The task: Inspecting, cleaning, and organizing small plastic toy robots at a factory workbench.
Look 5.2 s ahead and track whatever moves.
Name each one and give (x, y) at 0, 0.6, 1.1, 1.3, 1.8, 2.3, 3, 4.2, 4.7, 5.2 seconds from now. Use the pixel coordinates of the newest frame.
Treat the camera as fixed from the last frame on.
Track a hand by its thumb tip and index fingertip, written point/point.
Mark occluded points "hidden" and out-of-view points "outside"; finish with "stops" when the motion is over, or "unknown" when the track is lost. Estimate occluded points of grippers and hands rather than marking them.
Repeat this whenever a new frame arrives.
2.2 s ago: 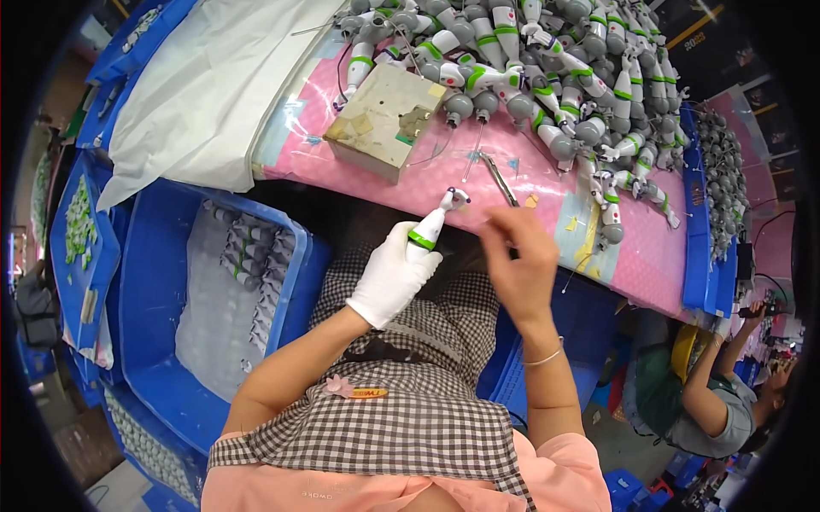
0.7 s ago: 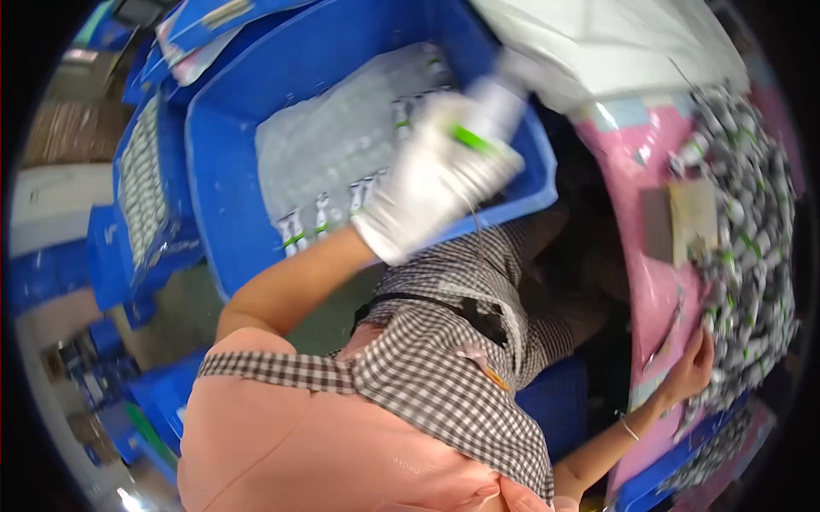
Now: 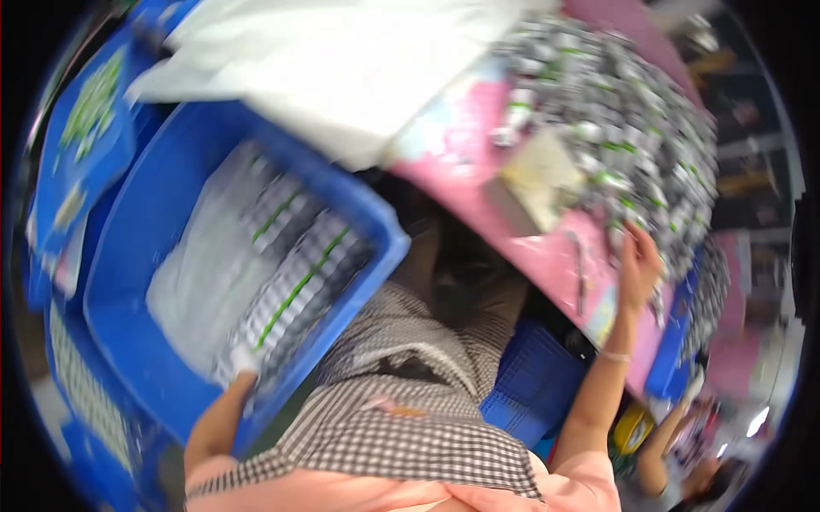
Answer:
white, green and grey toy robot arm: hidden (619, 210) (570, 222) (560, 221) (531, 246) (527, 269) (521, 256) (534, 287) (505, 322) (513, 219)
thin wooden cotton swab: hidden hidden (629, 281) (629, 281) (629, 281) (605, 311) (563, 287) hidden hidden (604, 280)
left hand: (264, 347)/(243, 334) (521, 224)/(519, 215) (581, 182)/(579, 165) (564, 171)/(581, 183) (540, 191)/(561, 209) (530, 264)/(519, 248) (520, 250)/(511, 241) (545, 238)/(554, 246) (517, 255)/(535, 300) (536, 218)/(527, 205)
right hand: (627, 236)/(629, 223) (620, 231)/(635, 215) (575, 309)/(576, 262) (543, 301)/(573, 276) (577, 275)/(575, 267) (586, 281)/(587, 278) (538, 288)/(546, 282) (610, 265)/(613, 260) (596, 252)/(583, 238) (565, 215)/(562, 212)

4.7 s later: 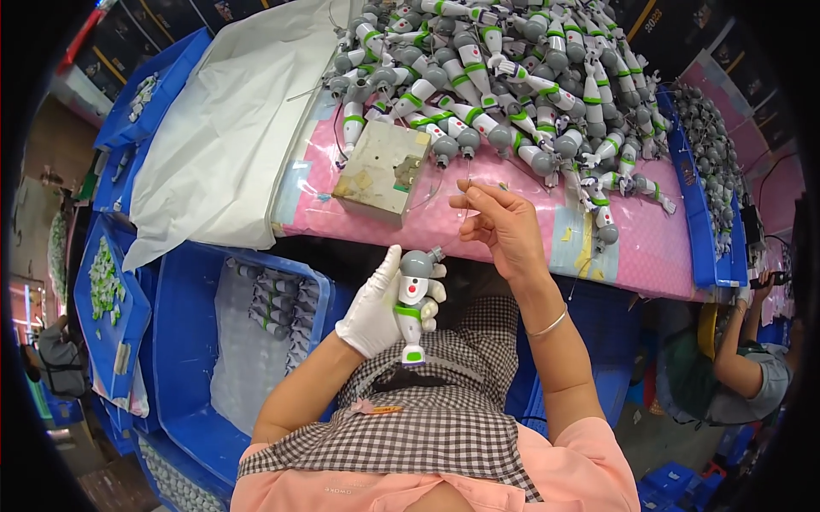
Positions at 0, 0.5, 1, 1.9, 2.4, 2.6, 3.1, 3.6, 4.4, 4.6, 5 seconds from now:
white, green and grey toy robot arm: (410, 305) (363, 219) (369, 216) (220, 355) (240, 342) (248, 337) (264, 327) stops
white, green and grey toy robot arm: (478, 119) (478, 119) (478, 119) (478, 119) (478, 119) (478, 119) (478, 119) (476, 115) (472, 110) (491, 105) (379, 161)
left hand: (388, 243)/(442, 269) (375, 206)/(377, 198) (387, 205)/(394, 203) (241, 347)/(231, 338) (280, 351)/(281, 339) (272, 355)/(267, 347) (317, 384)/(310, 348) (311, 378)/(311, 337) (420, 161)/(421, 123) (469, 114)/(477, 71) (363, 128)/(373, 112)
right hand: (475, 189)/(463, 184) (430, 178)/(433, 176) (433, 184)/(436, 183) (486, 157)/(474, 131) (512, 186)/(510, 172) (476, 214)/(470, 199) (471, 201)/(469, 188) (421, 164)/(432, 124) (502, 133)/(501, 109) (493, 116)/(500, 101) (456, 220)/(418, 192)

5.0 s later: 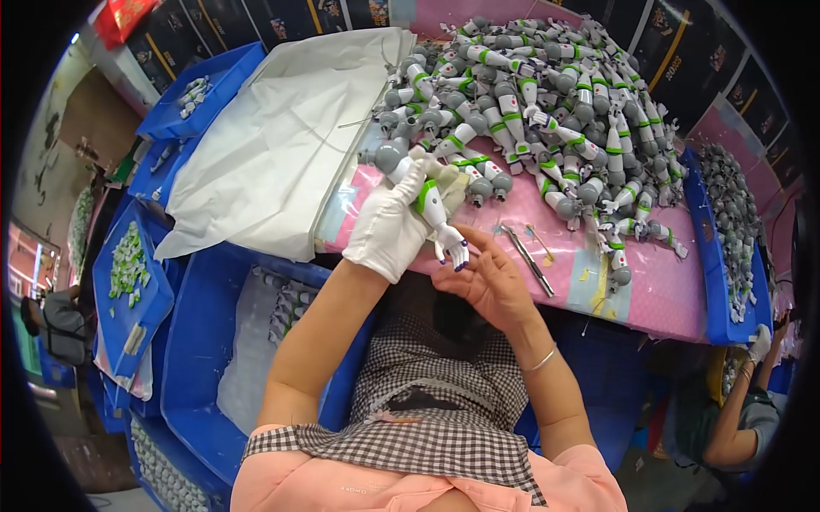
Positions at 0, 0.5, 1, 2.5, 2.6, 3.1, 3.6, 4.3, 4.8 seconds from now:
white, green and grey toy robot arm: (424, 195) (411, 233) (419, 303) (303, 268) (292, 276) (299, 460) (303, 457) hidden hidden
left hand: (415, 164)/(422, 151) (377, 187)/(425, 190) (405, 248)/(457, 278) (311, 251)/(319, 248) (292, 258)/(300, 254) (292, 438)/(292, 441) (323, 453)/(321, 453) (389, 289)/(391, 268) (504, 252)/(520, 236)
right hand: (487, 252)/(454, 226) (440, 301)/(427, 276) (501, 211)/(489, 203) (433, 244)/(449, 172) (441, 242)/(451, 172) (493, 206)/(471, 154) (490, 217)/(471, 159) (594, 272)/(598, 262) (586, 269)/(591, 261)

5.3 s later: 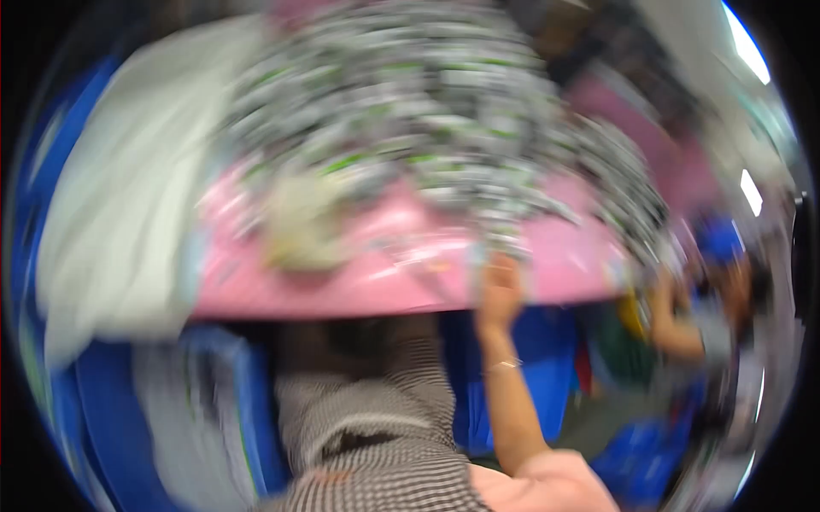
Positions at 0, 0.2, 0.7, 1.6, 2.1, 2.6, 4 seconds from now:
left hand: (284, 341)/(290, 321) (273, 491)/(264, 474) (282, 498)/(276, 490) (267, 422)/(260, 420) (266, 401)/(261, 396) (245, 392)/(234, 367) (237, 351)/(230, 335)
right hand: (497, 261)/(497, 256) (529, 245)/(532, 237) (516, 234)/(518, 226) (518, 240)/(520, 233) (526, 251)/(527, 242) (505, 255)/(507, 246) (525, 222)/(529, 217)

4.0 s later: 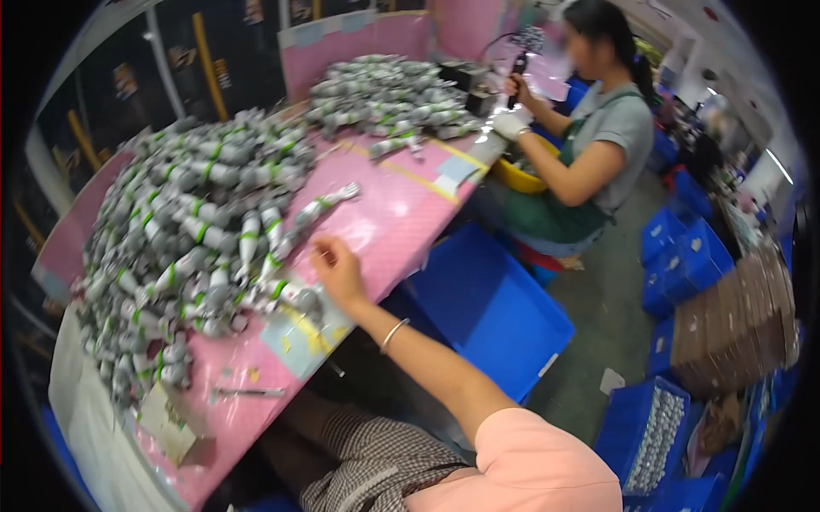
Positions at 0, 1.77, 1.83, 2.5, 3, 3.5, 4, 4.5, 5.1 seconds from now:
white, green and grey toy robot arm: (250, 238) (250, 238) (250, 238) (247, 230) (249, 233) (245, 388) (236, 480) (246, 472) (240, 489)
left hand: outside/(231, 510) (244, 502)/(239, 498) (246, 503)/(241, 499) (243, 506)/(239, 502) (238, 500)/(233, 495) (232, 506)/(228, 504) (207, 471)/(213, 456) (219, 461)/(233, 455) (214, 480)/(223, 473)
right hand: (312, 253)/(313, 244) (332, 239)/(326, 245) (332, 235)/(326, 240) (255, 238)/(242, 238) (257, 255)/(270, 242) (269, 416)/(276, 405) (278, 492)/(262, 487) (287, 483)/(272, 482) (279, 480)/(268, 484)

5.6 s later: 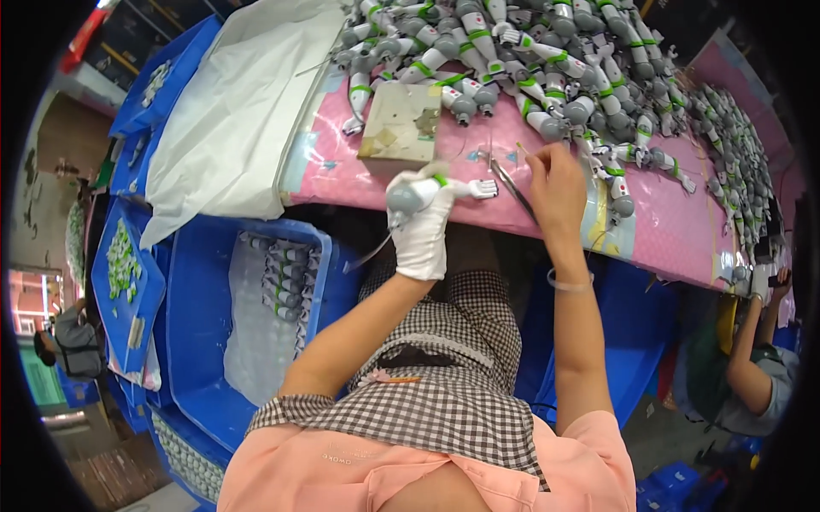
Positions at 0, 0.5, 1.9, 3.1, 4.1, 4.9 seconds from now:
white, green and grey toy robot arm: (436, 191) (435, 194) (447, 211) (438, 204) (405, 231) (385, 177)
thin wooden cotton swab: (525, 154) (473, 211) (475, 212) hidden hidden hidden
left hand: (454, 187)/(425, 179) (446, 191)/(428, 189) (466, 228)/(436, 205) (408, 129)/(496, 151) (436, 238)/(421, 219) (392, 144)/(412, 155)
right hand: (533, 156)/(540, 158) (467, 210)/(471, 200) (470, 215)/(471, 206) (510, 143)/(490, 141) (471, 135)/(461, 143) (442, 132)/(456, 142)

